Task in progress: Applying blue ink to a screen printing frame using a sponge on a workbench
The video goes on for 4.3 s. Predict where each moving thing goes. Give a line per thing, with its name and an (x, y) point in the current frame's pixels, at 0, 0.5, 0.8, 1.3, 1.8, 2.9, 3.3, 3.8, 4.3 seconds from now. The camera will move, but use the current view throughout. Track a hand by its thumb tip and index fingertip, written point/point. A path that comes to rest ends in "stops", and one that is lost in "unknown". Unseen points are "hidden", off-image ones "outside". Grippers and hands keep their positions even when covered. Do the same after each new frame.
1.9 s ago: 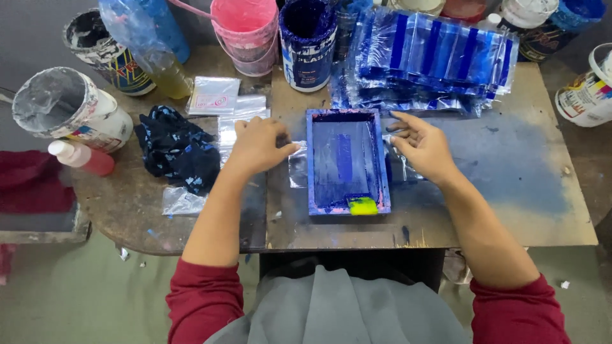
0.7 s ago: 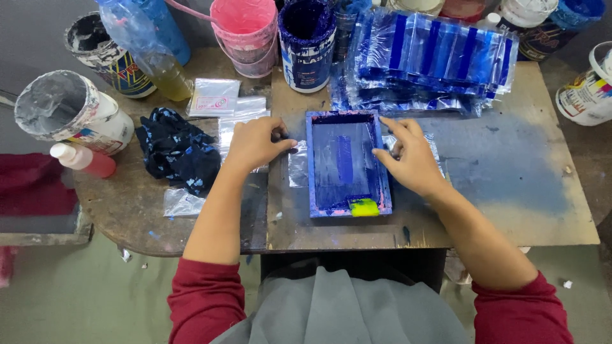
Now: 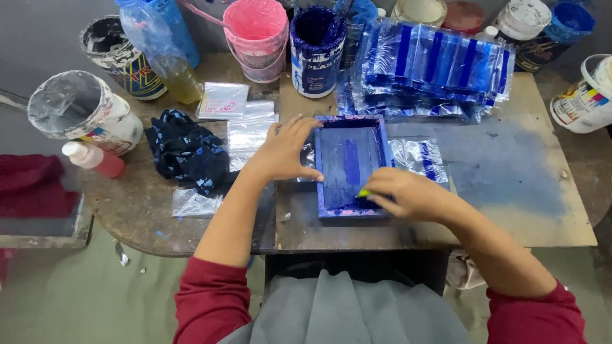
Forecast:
yellow ink-stained sponge: (365, 194) (347, 140) (359, 196) (362, 127) (368, 195) (361, 164) (358, 135) (361, 179) (344, 145)
left hand: (326, 182)/(320, 124) (326, 180)/(319, 134) stops
right hand: (369, 200)/(366, 196) (352, 144)/(349, 139) (368, 200)/(362, 196) (372, 126)/(369, 126) (380, 200)/(372, 196) (370, 168)/(366, 163) (367, 134)/(364, 136) (370, 178)/(364, 184) (355, 144)/(349, 147)

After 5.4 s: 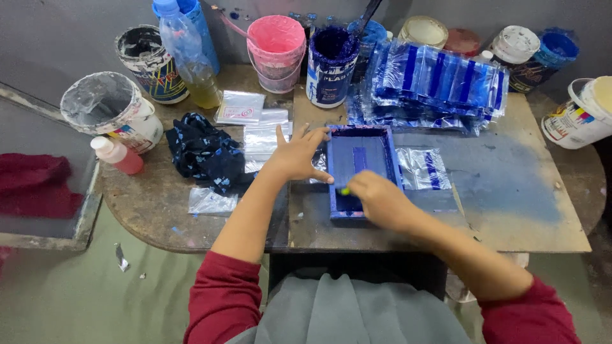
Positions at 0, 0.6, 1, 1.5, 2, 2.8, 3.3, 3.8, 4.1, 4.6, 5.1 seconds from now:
yellow ink-stained sponge: (346, 192) (357, 134) (363, 204) (370, 133) (376, 203) (376, 173) (360, 201) (354, 154) (366, 202) (366, 134) (364, 158)
left hand: (334, 184)/(327, 144) (334, 183)/(327, 144) (333, 183)/(326, 143) (335, 183)/(329, 145) (335, 184)/(329, 144) (342, 209)/(332, 164) (342, 211)/(331, 165) (342, 210)/(332, 164) (342, 210)/(332, 163) (343, 198)/(329, 146) (339, 187)/(331, 135)
right hand: (358, 189)/(348, 190) (363, 134)/(361, 137) (373, 202)/(365, 202) (375, 133)/(375, 134) (386, 203)/(378, 203) (386, 172)/(380, 176) (365, 207)/(360, 202) (358, 159)/(359, 154) (373, 205)/(371, 200) (372, 135)/(371, 133) (373, 156)/(368, 160)

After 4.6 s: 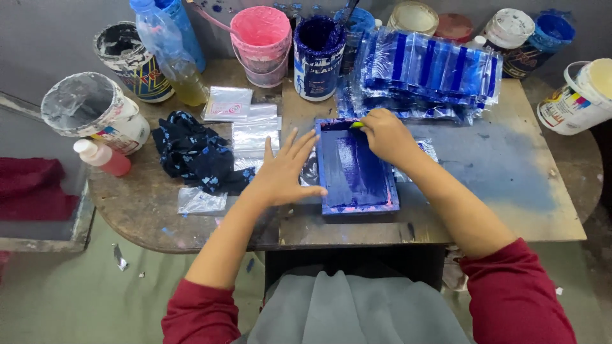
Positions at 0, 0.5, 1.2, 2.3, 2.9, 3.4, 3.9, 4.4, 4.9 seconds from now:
yellow ink-stained sponge: (358, 126) (355, 150) (345, 124) (330, 126) (345, 175) (348, 160) (359, 143) (364, 184) (362, 125)
left hand: (332, 194)/(318, 140) (329, 181)/(320, 128) stops
right hand: (364, 126)/(363, 125) (364, 149)/(360, 152) (351, 124)/(348, 125) (339, 126)/(334, 125) (352, 175)/(345, 174) (359, 158)/(352, 159) (368, 141)/(364, 144) (374, 180)/(366, 183) (369, 123)/(368, 126)

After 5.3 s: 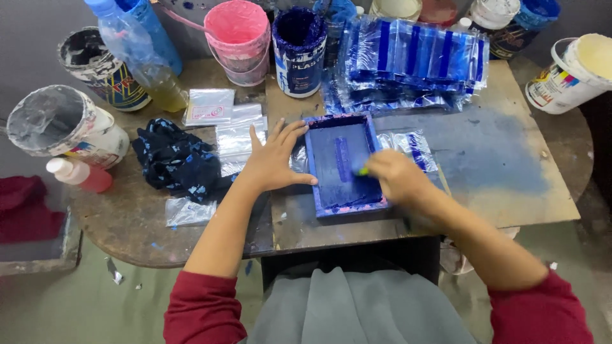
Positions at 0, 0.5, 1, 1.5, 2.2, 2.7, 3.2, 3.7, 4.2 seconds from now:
yellow ink-stained sponge: (363, 171) (364, 158) (340, 154) (356, 135) (357, 190) (333, 138) (337, 163) (328, 170) (330, 132)
left hand: (320, 183)/(306, 131) (320, 187)/(304, 125) (328, 220)/(316, 159) (330, 219)/(316, 160) (330, 219)/(314, 169) (330, 218)/(314, 170) (326, 203)/(312, 170) (326, 202)/(315, 138) (324, 207)/(312, 138)
right hand: (371, 171)/(363, 170) (370, 158)/(368, 157) (343, 157)/(344, 155) (362, 137)/(363, 136) (369, 188)/(359, 188) (342, 136)/(336, 138) (347, 162)/(339, 163) (339, 168)/(331, 168) (337, 133)/(336, 133)

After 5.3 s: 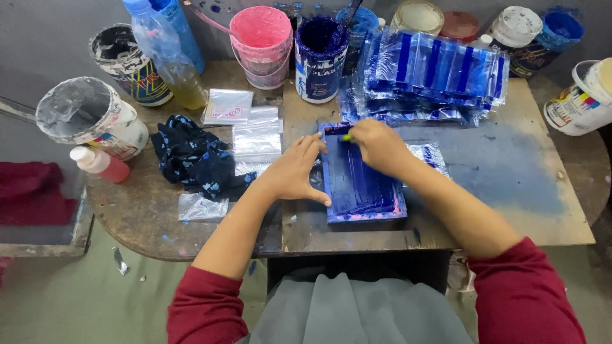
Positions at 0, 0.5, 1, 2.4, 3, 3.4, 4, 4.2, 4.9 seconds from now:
yellow ink-stained sponge: (347, 139) (360, 185) (359, 162) (376, 167) (374, 182) (370, 167) (355, 198) (355, 194) (344, 204)
left hand: (332, 209)/(324, 155) (334, 201)/(322, 159) (334, 191)/(321, 160) (334, 181)/(323, 160) (332, 181)/(324, 152) (330, 178)/(323, 156) (332, 180)/(322, 146) (330, 180)/(323, 145) (329, 173)/(323, 142)
right hand: (356, 137)/(351, 137) (369, 186)/(362, 189) (369, 161)/(363, 163) (383, 168)/(376, 168) (385, 180)/(376, 178) (378, 168)/(374, 167) (366, 195)/(357, 197) (364, 193)/(358, 195) (353, 201)/(345, 202)

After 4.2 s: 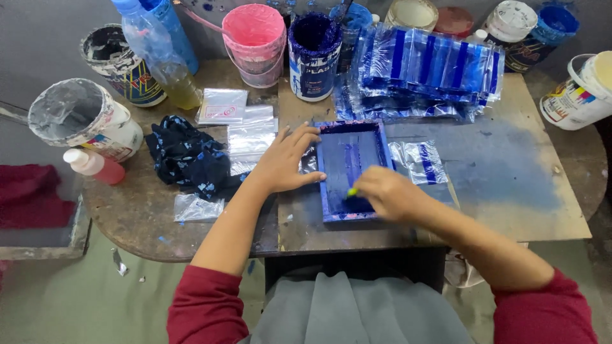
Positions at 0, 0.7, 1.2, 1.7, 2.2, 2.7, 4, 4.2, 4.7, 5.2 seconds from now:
yellow ink-stained sponge: (352, 192) (341, 202) (344, 127) (360, 211) (358, 133) (369, 187) (377, 212) stops
left hand: (327, 178)/(319, 143) (326, 171)/(319, 140) (330, 190)/(320, 140) (329, 189)/(320, 139) (330, 190)/(320, 139) (330, 189)/(321, 138) (329, 191)/(320, 144) (330, 176)/(311, 149) (328, 165)/(312, 173) (322, 162)/(312, 173)
right hand: (361, 191)/(355, 192) (350, 199)/(342, 200) (350, 127)/(348, 127) (373, 208)/(359, 207) (365, 133)/(362, 134) (380, 188)/(369, 187) (384, 227)/(386, 209) (426, 184)/(426, 176) (421, 184)/(414, 174) (420, 183)/(412, 173)

